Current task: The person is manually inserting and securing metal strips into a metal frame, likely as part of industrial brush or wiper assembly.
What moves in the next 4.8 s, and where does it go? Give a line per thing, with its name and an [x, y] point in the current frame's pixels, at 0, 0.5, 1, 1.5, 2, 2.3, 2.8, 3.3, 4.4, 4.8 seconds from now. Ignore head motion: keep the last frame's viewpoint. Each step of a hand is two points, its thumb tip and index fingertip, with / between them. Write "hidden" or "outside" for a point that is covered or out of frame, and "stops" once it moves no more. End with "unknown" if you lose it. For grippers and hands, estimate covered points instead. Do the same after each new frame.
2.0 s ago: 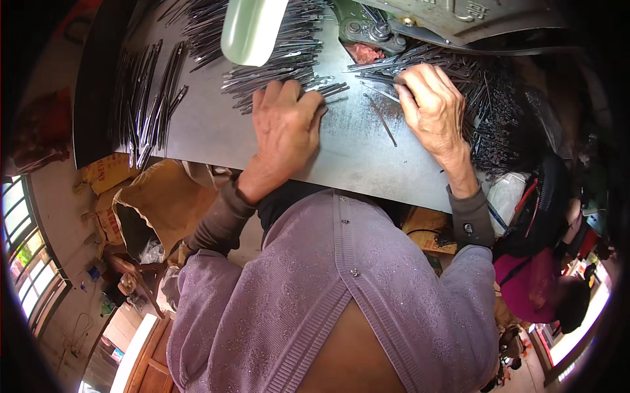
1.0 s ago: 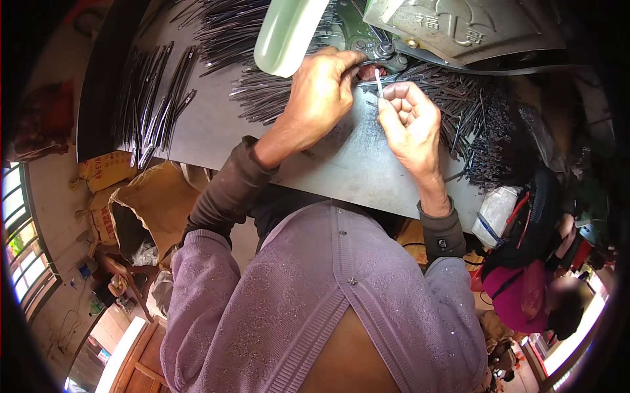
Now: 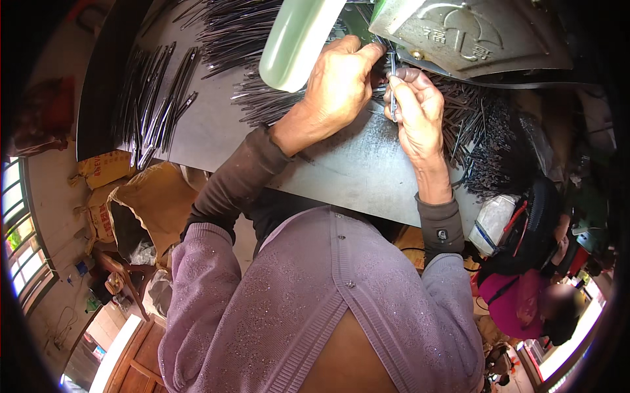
short metal strip: [393, 86] [393, 86] [397, 85] [354, 131] [384, 157] [389, 136] [395, 99] [404, 82] [405, 78] [398, 95]
medium metal strip: hidden hidden hidden [334, 132] [387, 144] [385, 127] [381, 98] [389, 78] stops
long metal rib: hidden hidden hidden hidden hidden [298, 53] [320, 138] [327, 127] [358, 101] [364, 114]
left hand: [360, 70]/[384, 49] [362, 70]/[382, 50] [369, 79]/[383, 52] [354, 15]/[356, 7] [384, 101]/[416, 96] [417, 189]/[440, 178] [361, 94]/[369, 91] [369, 75]/[375, 71] [383, 61]/[391, 59] [383, 64]/[387, 52]
right hand: [393, 80]/[392, 76] [394, 81]/[392, 77] [398, 81]/[395, 80] [346, 105]/[333, 109] [400, 153]/[401, 140] [394, 178]/[403, 162] [386, 117]/[386, 121] [392, 97]/[389, 99] [395, 77]/[392, 80] [399, 74]/[391, 81]

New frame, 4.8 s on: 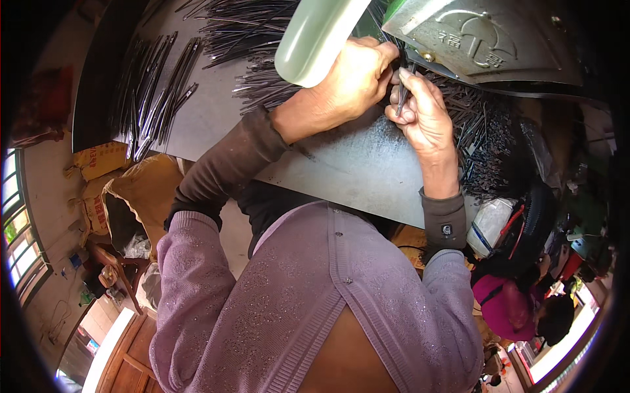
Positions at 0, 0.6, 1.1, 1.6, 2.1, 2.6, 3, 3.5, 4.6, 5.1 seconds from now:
short metal strip: [402, 93] [410, 91] [406, 90] [407, 83] [409, 105] [391, 105] [382, 101] [374, 93] hidden hidden
medium metal strip: [398, 78] [396, 81] [394, 83] [395, 76] [389, 84] [375, 81] [373, 79] [373, 74] hidden hidden
long metal rib: [368, 111] [376, 131] [375, 130] [374, 124] [371, 117] [344, 103] [342, 98] [342, 89] [380, 54] [375, 45]
left hand: [389, 62]/[393, 50] [387, 58]/[391, 60] [393, 61]/[396, 60] [393, 56]/[397, 51] [382, 99]/[375, 110] [342, 96]/[347, 114] [340, 93]/[343, 105] [337, 89]/[340, 106] [327, 51]/[338, 58] [343, 34]/[356, 40]
right hand: [404, 73]/[396, 80] [394, 97]/[390, 100] [389, 94]/[383, 97] [391, 85]/[385, 88] [406, 99]/[398, 99] [408, 96]/[382, 98] [412, 91]/[384, 95] [402, 82]/[376, 84] [457, 83]/[437, 69] [453, 76]/[432, 61]

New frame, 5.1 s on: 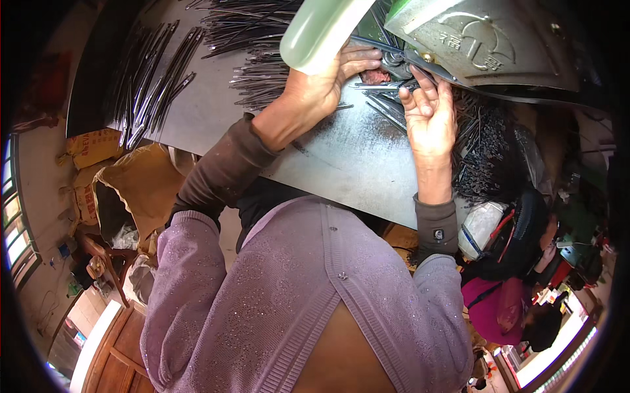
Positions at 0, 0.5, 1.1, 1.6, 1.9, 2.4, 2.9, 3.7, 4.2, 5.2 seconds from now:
long metal rib: [374, 44] [368, 36] [373, 145] [349, 114] [340, 117] [341, 109] [340, 107] [355, 110] [354, 112] [133, 88]
thin metal wire: hidden hidden hidden [408, 155] [392, 142] [392, 136] [385, 125] [375, 130] [376, 131] hidden
left hand: [344, 32]/[356, 38] [342, 23]/[346, 27] [393, 102]/[394, 112] [380, 77]/[381, 80] [381, 76]/[386, 63] [385, 68]/[395, 51] [390, 69]/[394, 55] [394, 60]/[399, 49] [395, 63]/[397, 56] [175, 43]/[166, 44]
right hand: [450, 79]/[429, 64] [446, 103]/[418, 92] [479, 123]/[483, 120] [395, 88]/[395, 85] [394, 81]/[389, 82] [402, 71]/[395, 71] [394, 78]/[378, 94] [387, 82]/[374, 103] [391, 82]/[375, 104] [403, 113]/[385, 125]

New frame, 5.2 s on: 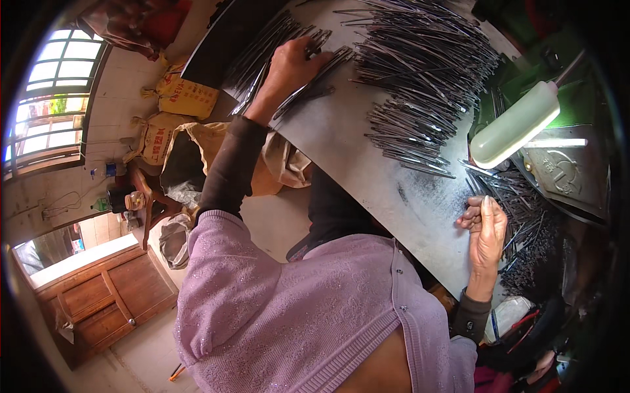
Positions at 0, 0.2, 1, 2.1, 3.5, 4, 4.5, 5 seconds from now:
bundle of assembled metal ribs: [315, 79] [312, 62] [281, 64] hidden hidden hidden hidden hidden
left hand: [327, 52]/[314, 48] [319, 64]/[308, 52] [315, 76]/[313, 66] outside outside outside outside [456, 244]/[462, 243]
right hand: [489, 198]/[472, 202] [488, 198]/[472, 202] [490, 200]/[476, 201] outside outside outside outside [531, 257]/[539, 250]

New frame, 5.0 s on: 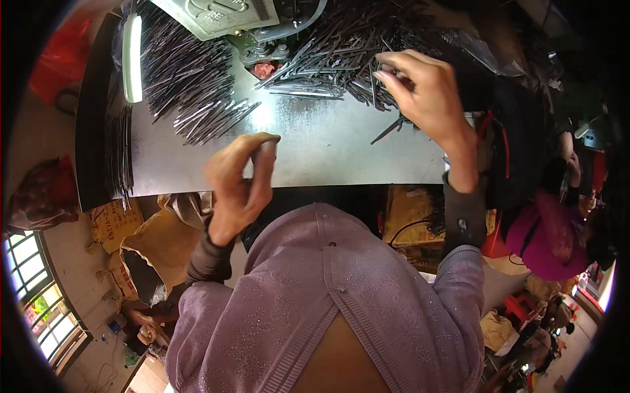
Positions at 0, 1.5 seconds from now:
left hand: [263, 143]/[269, 136] [288, 144]/[287, 144]
right hand: [386, 74]/[386, 60] [374, 68]/[360, 61]

